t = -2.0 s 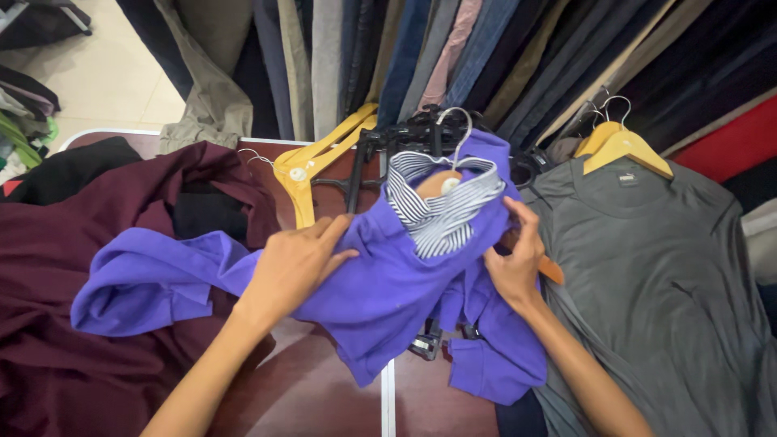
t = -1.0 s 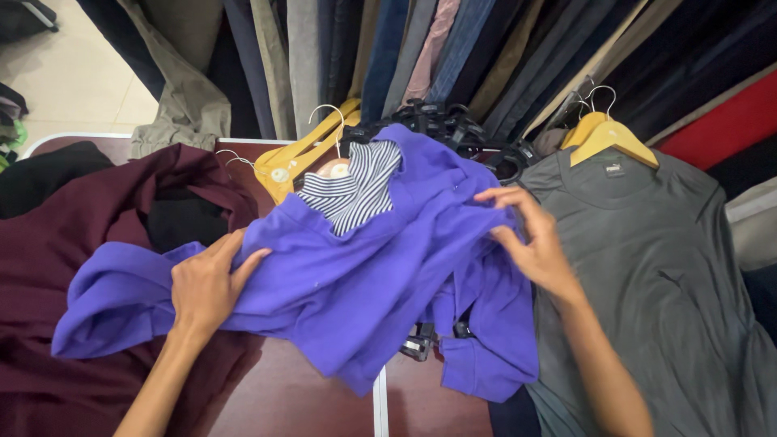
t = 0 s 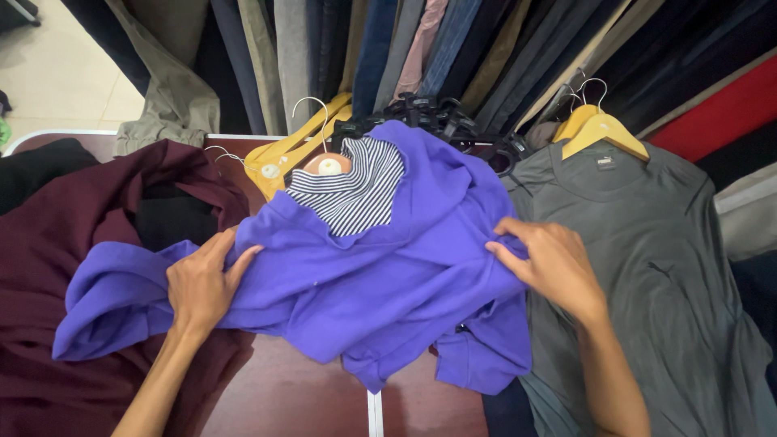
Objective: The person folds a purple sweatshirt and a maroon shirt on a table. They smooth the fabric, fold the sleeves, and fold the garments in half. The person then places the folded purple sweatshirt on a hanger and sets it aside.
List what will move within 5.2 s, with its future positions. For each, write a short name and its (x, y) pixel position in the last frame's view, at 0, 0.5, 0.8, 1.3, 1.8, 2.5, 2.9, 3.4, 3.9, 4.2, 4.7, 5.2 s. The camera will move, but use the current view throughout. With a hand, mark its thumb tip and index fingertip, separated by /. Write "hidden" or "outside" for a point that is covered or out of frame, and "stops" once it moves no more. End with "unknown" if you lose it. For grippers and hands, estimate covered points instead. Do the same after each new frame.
purple sweatshirt with striped collar: (362, 265) (362, 263) (367, 260) (372, 268) (379, 274) (388, 268) (395, 265) (401, 251) (406, 231) (412, 233) (415, 246) (422, 257)
brown wooden hanger: (329, 169) (330, 169) (319, 156) (296, 138) (317, 143) (386, 129) (407, 116) (460, 86) (503, 63) (500, 68) (469, 78) (444, 101)
left hand: (259, 251)/(239, 232) (259, 249)/(239, 229) (255, 244)/(234, 226) (248, 229)/(226, 218) (258, 236)/(238, 214) (275, 207)/(271, 179) (262, 202)/(264, 187) (255, 206)/(247, 181) (234, 281)/(222, 212) (158, 240)/(161, 224) (290, 224)/(265, 213) (321, 229)/(310, 192)
right hand: (489, 249)/(499, 232) (514, 227)/(515, 232) (509, 224)/(516, 229) (481, 352)/(488, 335) (490, 209)/(502, 185) (464, 154)/(480, 130) (476, 157)/(487, 130) (496, 141)/(515, 129) (516, 131)/(531, 127) (513, 133)/(528, 130) (496, 140)/(513, 130) (483, 147)/(498, 132)

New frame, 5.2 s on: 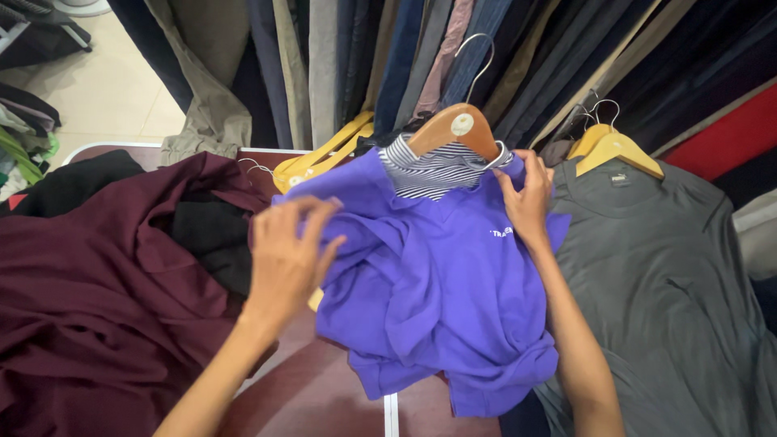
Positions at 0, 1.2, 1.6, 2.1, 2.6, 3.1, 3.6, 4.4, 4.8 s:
purple sweatshirt with striped collar: (435, 273) (429, 283) (428, 275) (422, 275) (423, 275) (428, 278) (425, 280) (397, 272) (376, 262)
brown wooden hanger: (460, 126) (462, 162) (441, 147) (427, 132) (427, 131) (431, 141) (436, 163) (316, 144) (241, 127)
left hand: (339, 241)/(332, 205) (315, 223)/(293, 201) (299, 210)/(278, 191) (296, 210)/(278, 192) (298, 217)/(278, 196) (299, 216)/(282, 199) (295, 233)/(279, 205) (236, 252)/(220, 241) (200, 252)/(187, 254)
right hand: (497, 170)/(511, 157) (496, 178)/(510, 152) (519, 180)/(524, 173) (511, 182)/(529, 161) (509, 180)/(530, 151) (510, 179)/(524, 158) (510, 180)/(525, 165) (527, 201)/(520, 183) (512, 266)/(506, 252)

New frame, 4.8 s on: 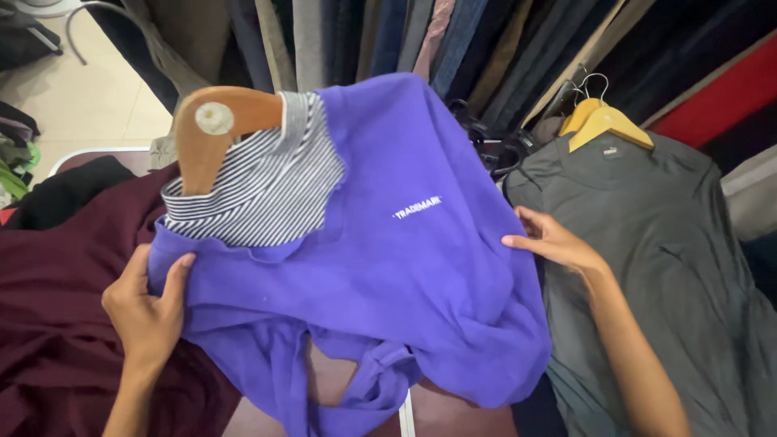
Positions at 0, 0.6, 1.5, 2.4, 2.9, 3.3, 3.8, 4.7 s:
purple sweatshirt with striped collar: (370, 249) (351, 248) (339, 258) (337, 253) (344, 247) stops
brown wooden hanger: (216, 120) (171, 129) (192, 141) stops
left hand: (188, 254)/(174, 258) (174, 257)/(162, 276) (187, 264)/(173, 274) (188, 265)/(176, 278) (190, 261)/(175, 274) (189, 264)/(173, 278) (189, 263)/(175, 274) (191, 263)/(178, 274)
right hand: (507, 240)/(500, 227) (521, 252)/(515, 226) (410, 252)/(416, 239) (395, 350)/(395, 346) (438, 257)/(444, 239) (502, 182)/(497, 168) (437, 290)/(437, 272) (429, 264)/(427, 252)

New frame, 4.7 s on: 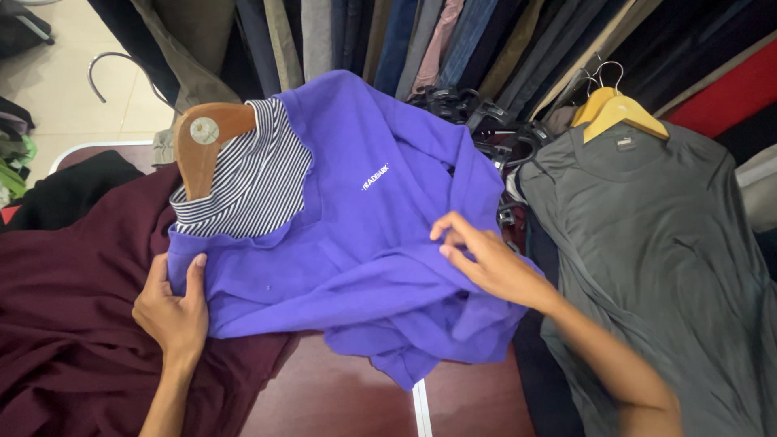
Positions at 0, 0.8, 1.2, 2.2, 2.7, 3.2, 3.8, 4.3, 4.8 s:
purple sweatshirt with striped collar: (358, 237) (358, 235) (360, 236) (358, 233) (355, 234) (350, 236) (352, 234) (381, 239) (344, 238)
right hand: (440, 256)/(438, 244) (487, 244)/(477, 231) (453, 312)/(446, 285) (459, 243)/(467, 230) (552, 159)/(555, 163) (461, 322)/(463, 288) (484, 268)/(490, 245) (585, 194)/(577, 201) (413, 319)/(399, 291)

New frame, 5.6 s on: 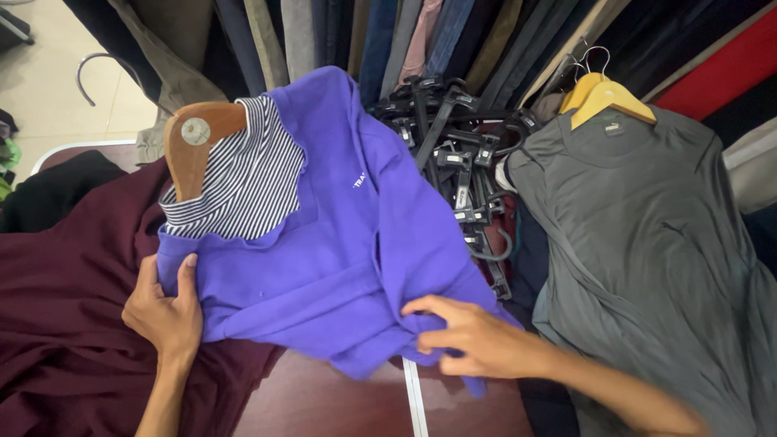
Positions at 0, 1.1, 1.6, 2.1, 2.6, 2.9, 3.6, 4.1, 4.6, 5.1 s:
purple sweatshirt with striped collar: (328, 237) (342, 234) (342, 229) (351, 231) (358, 233) (375, 227) (450, 255) (619, 280) (662, 201) (636, 172)
brown wooden hanger: (197, 132) (188, 135) (201, 145) (218, 159) (235, 196) (282, 270) (386, 153) (606, 155) (673, 97) (627, 81)
left hand: (191, 254)/(175, 270) (189, 258)/(178, 270) (193, 262)/(175, 273) (196, 266)/(180, 268) (199, 273)/(183, 270) (206, 281)/(195, 283) (282, 253)/(251, 230) (439, 240)/(421, 203) (543, 168)/(541, 147) (524, 135)/(520, 125)
right hand: (446, 363)/(433, 348) (470, 309)/(480, 251) (464, 330)/(477, 231) (474, 323)/(478, 256) (506, 299)/(505, 253) (488, 212)/(491, 175) (583, 232)/(590, 210) outside outside (751, 129)/(766, 117)

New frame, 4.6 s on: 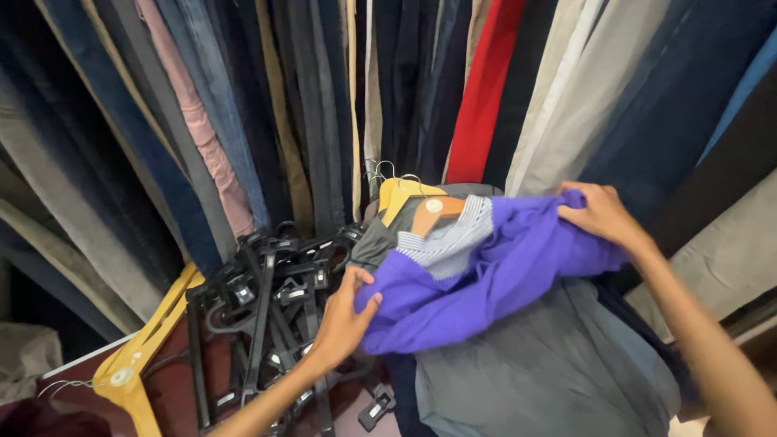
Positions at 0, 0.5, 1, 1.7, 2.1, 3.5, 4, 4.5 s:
purple sweatshirt with striped collar: (480, 273) (460, 252) (445, 248) (456, 257) (473, 281) (481, 314) (489, 323) (490, 329)
brown wooden hanger: (433, 208) (410, 198) (404, 188) (415, 192) stops
left hand: (379, 294)/(368, 279) (364, 264)/(357, 258) (364, 262)/(359, 253) (450, 340)/(466, 347) (453, 340)/(462, 338) outside/(479, 426) (428, 387)/(443, 378) outside
right hand: (558, 209)/(558, 194) (510, 190)/(513, 179) (494, 189)/(499, 179) (564, 261)/(575, 249) (569, 373)/(571, 363) (608, 397)/(624, 369) (721, 386)/(721, 370) outside/(662, 413)

